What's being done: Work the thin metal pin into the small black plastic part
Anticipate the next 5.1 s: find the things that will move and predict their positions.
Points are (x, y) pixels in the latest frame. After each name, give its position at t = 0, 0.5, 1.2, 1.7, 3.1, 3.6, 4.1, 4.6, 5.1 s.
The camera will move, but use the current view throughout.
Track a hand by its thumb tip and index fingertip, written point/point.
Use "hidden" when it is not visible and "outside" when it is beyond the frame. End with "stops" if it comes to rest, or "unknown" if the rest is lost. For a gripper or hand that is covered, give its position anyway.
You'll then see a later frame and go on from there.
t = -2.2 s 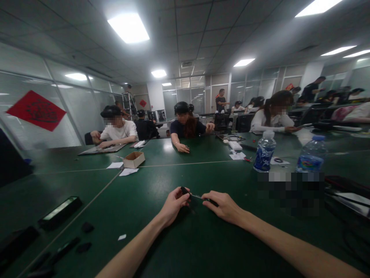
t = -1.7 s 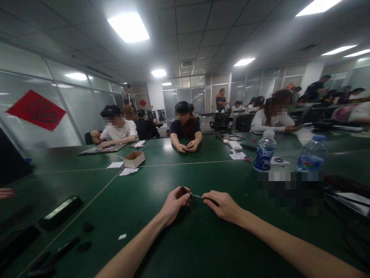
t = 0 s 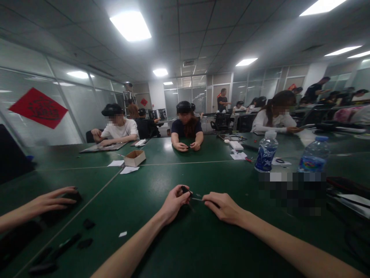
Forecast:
left hand: (191, 193)/(190, 189) (189, 191)/(189, 183) (193, 196)/(195, 191) (193, 197)/(195, 194) (187, 189)/(186, 182) (190, 192)/(190, 184) (191, 194)/(193, 188) (191, 192)/(191, 186) (191, 195)/(194, 196)

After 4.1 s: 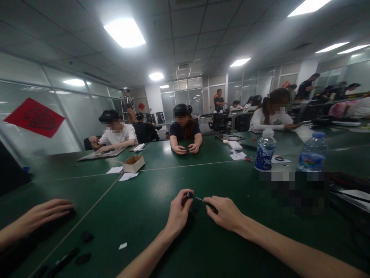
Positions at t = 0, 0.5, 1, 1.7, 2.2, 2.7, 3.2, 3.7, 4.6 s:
left hand: (192, 199)/(194, 193) (191, 197)/(191, 191) (191, 200)/(195, 201) (190, 198)/(193, 200) (190, 197)/(193, 200) (188, 195)/(193, 195) stops
right hand: (207, 207)/(202, 203) (207, 208)/(201, 204) (206, 213)/(203, 213) (205, 212)/(204, 212) (205, 208)/(203, 209) (205, 208)/(202, 211) stops

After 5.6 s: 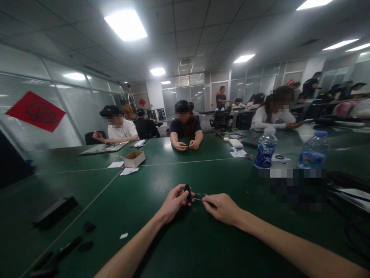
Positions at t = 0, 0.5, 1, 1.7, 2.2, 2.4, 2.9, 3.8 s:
thin screwdriver with dark green handle: (205, 202) (205, 201) (205, 202) (206, 203) (209, 194) (207, 200) (206, 203) (205, 203)

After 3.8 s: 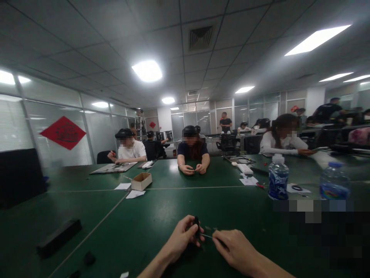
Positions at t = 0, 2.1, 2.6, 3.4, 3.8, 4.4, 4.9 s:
right hand: (215, 239)/(215, 246) (277, 215)/(285, 200) unknown

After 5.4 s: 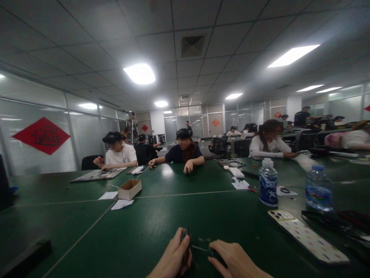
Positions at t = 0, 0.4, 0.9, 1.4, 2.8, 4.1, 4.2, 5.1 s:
left hand: (190, 234)/(191, 241) (190, 234)/(191, 241) (190, 234)/(190, 241) (191, 235)/(191, 239) (187, 230)/(190, 237) (188, 233)/(192, 233) stops
right hand: (213, 260)/(208, 254) (212, 257)/(206, 250) (212, 256)/(206, 248) (211, 253)/(206, 248) (211, 259)/(206, 251) (211, 254)/(205, 246) stops

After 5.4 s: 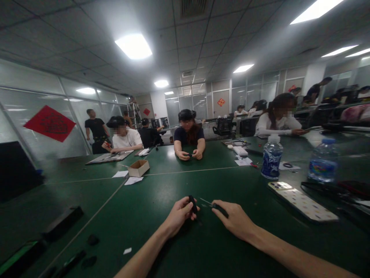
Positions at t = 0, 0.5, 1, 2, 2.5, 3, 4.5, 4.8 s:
thin screwdriver with dark green handle: (214, 206) (212, 214) (213, 215) (213, 215) (213, 215) (212, 214) (213, 212) (213, 210)
right hand: (213, 210)/(210, 207) (213, 217)/(209, 214) (213, 218)/(209, 213) (214, 219)/(209, 214) (213, 218)/(209, 214) (213, 219)/(209, 215) (213, 216)/(209, 215) (213, 213)/(210, 213)

